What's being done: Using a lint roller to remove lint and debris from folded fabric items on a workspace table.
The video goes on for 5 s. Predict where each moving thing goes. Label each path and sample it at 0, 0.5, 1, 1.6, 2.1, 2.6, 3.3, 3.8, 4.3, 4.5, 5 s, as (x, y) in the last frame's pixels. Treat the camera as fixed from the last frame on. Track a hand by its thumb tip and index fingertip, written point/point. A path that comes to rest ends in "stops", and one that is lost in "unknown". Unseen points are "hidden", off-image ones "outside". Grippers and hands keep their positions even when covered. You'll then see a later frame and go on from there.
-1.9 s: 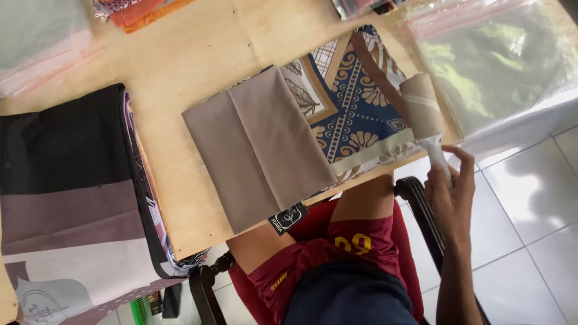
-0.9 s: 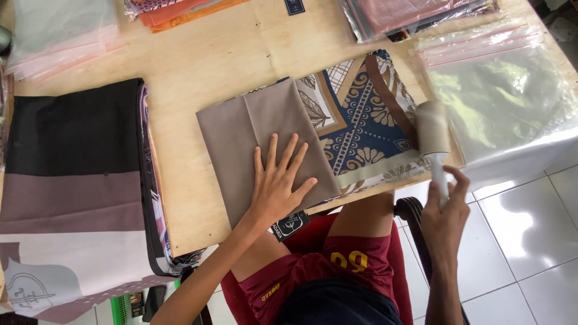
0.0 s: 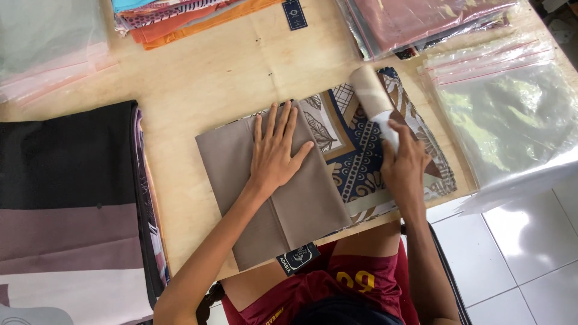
lint roller with white handle: (374, 98) (503, 101) (545, 172) (504, 160) (486, 160) (436, 175) (252, 249) (231, 269) (245, 286) (270, 259) (282, 145)
navy and taupe patterned fabric: (323, 163) (323, 163) (323, 163) (325, 169) (320, 174) (295, 178) (277, 180) (276, 179) (275, 179) stops
left hand: (313, 144)/(297, 109) (312, 142)/(296, 105) (377, 109)/(418, 92) (386, 88)/(398, 91) (359, 85)/(365, 85) (294, 104)/(293, 112) (221, 155)/(222, 154) (219, 166)/(219, 165) (214, 176)/(223, 175) (229, 185)/(233, 177) (299, 255)/(299, 216)
right hand: (388, 144)/(389, 129) (469, 162)/(484, 148) (476, 192)/(487, 196) (458, 186)/(476, 188) (427, 188)/(455, 180) (376, 198)/(394, 215) (275, 249)/(277, 242) (273, 249)/(271, 254) (278, 264)/(276, 268) (308, 248)/(302, 246) (319, 170)/(314, 155)

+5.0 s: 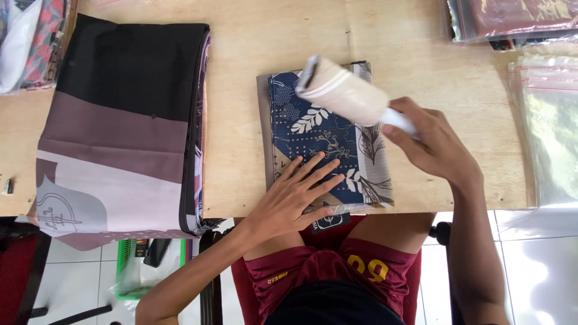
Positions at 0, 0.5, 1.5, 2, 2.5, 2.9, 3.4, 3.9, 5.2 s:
lint roller with white handle: (352, 97) (303, 129) (315, 188) (356, 187) (345, 191) (386, 183) (380, 170) (347, 170) (387, 132)
left hand: (335, 213)/(346, 176) (328, 215)/(340, 178) (284, 164)/(281, 141) (315, 173)/(309, 141) (330, 184)/(313, 143) (333, 186)/(312, 142) (335, 189)/(307, 140) (340, 194)/(293, 139) (361, 224)/(374, 185)
right hand: (385, 132)/(382, 118) (332, 125)/(332, 116) (320, 237)/(321, 240) (359, 231)/(354, 229) (352, 233)/(348, 234) (383, 228)/(379, 228) (381, 217)/(378, 211) (383, 190)/(381, 171) (425, 134)/(418, 124)

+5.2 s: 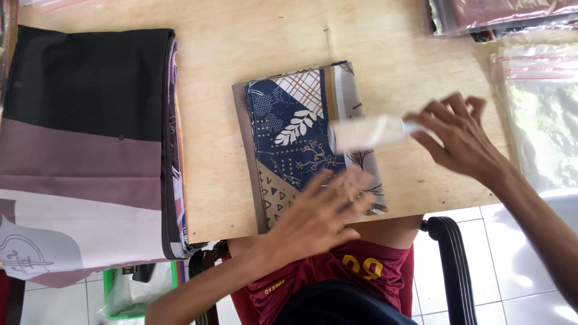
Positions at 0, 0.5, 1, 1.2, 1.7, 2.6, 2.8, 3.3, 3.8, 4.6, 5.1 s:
lint roller with white handle: (375, 132) (352, 94) (359, 102) (351, 143) (327, 66) (363, 150) (373, 193) (392, 179) (313, 182) (258, 88) (303, 95)
left hand: (357, 232)/(368, 193) (373, 243)/(391, 198) (373, 240)/(387, 187) (367, 243)/(382, 191) (369, 243)/(382, 191) (359, 109)/(368, 95) (356, 114)/(371, 93) (337, 143)/(345, 136) (326, 260)/(316, 254) (327, 254)/(337, 205) (279, 137)/(282, 110)
right hand: (413, 132)/(406, 122) (387, 93)/(381, 80) (392, 106)/(386, 97) (388, 138)/(380, 126) (360, 65)/(357, 57) (399, 152)/(392, 138) (410, 192)/(402, 178) (422, 182)/(418, 166) (351, 179)/(342, 163) (292, 84)/(284, 75) (325, 135)/(324, 126)

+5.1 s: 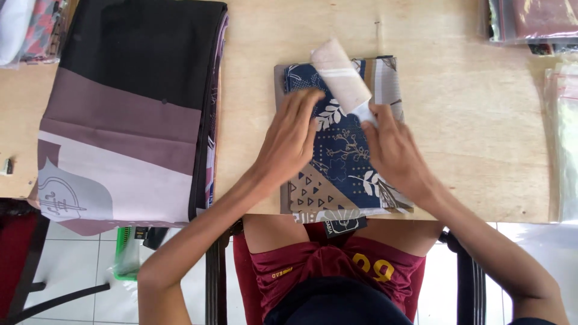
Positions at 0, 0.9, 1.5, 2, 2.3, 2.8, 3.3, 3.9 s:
lint roller with white handle: (346, 83) (397, 71) (393, 76) (391, 128) (380, 143) (369, 150) (353, 198) (339, 204)
left hand: (315, 122)/(323, 95) (323, 109)/(306, 78) (335, 98)/(325, 62) (353, 170)/(343, 118) (332, 196)/(326, 137) (322, 146)/(328, 116) (327, 127)/(347, 108) (327, 124)/(346, 111)
right hand: (361, 126)/(362, 118) (391, 112)/(401, 118) (393, 112)/(399, 119) (420, 148)/(422, 134) (410, 162)/(413, 147) (400, 164)/(400, 147) (394, 203)/(383, 189) (377, 210)/(369, 198)

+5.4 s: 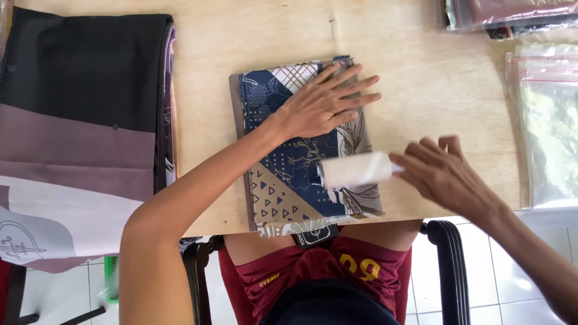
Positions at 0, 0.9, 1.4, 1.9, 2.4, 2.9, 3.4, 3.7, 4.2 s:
lint roller with white handle: (364, 169) (360, 201) (373, 165) (375, 200) (361, 211) (364, 102) (307, 123) (305, 122) (308, 179)
left hand: (360, 118)/(379, 92) (361, 117)/(381, 92) (360, 119)/(381, 94) (361, 118)/(381, 94) (362, 118)/(381, 92) (275, 131)/(281, 138) (309, 244)/(323, 204) (276, 145)/(287, 127) (283, 106)/(288, 90)
right hand: (398, 177)/(392, 161) (395, 206)/(389, 192) (401, 181)/(399, 163) (410, 209)/(406, 189) (397, 220)/(391, 203) (388, 126)/(386, 112) (345, 130)/(334, 114) (341, 129)/(331, 114) (356, 179)/(334, 173)

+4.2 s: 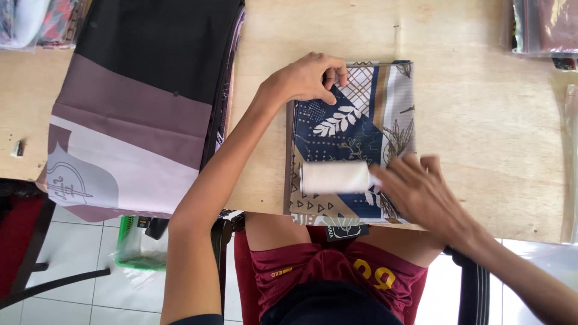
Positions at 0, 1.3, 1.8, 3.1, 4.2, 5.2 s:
lint roller with white handle: (343, 177) (348, 158) (324, 83) (422, 68) (398, 166) (393, 146)
left hand: (332, 103)/(339, 88) (368, 142)/(378, 125) (356, 227)/(384, 201) (346, 113)/(328, 70) (409, 101)/(417, 86) (409, 97)/(416, 84)
right hand: (391, 185)/(372, 175) (382, 165)/(378, 150) (354, 88)/(352, 82) (413, 115)/(406, 112) (430, 176)/(428, 165) (425, 163)/(427, 148)

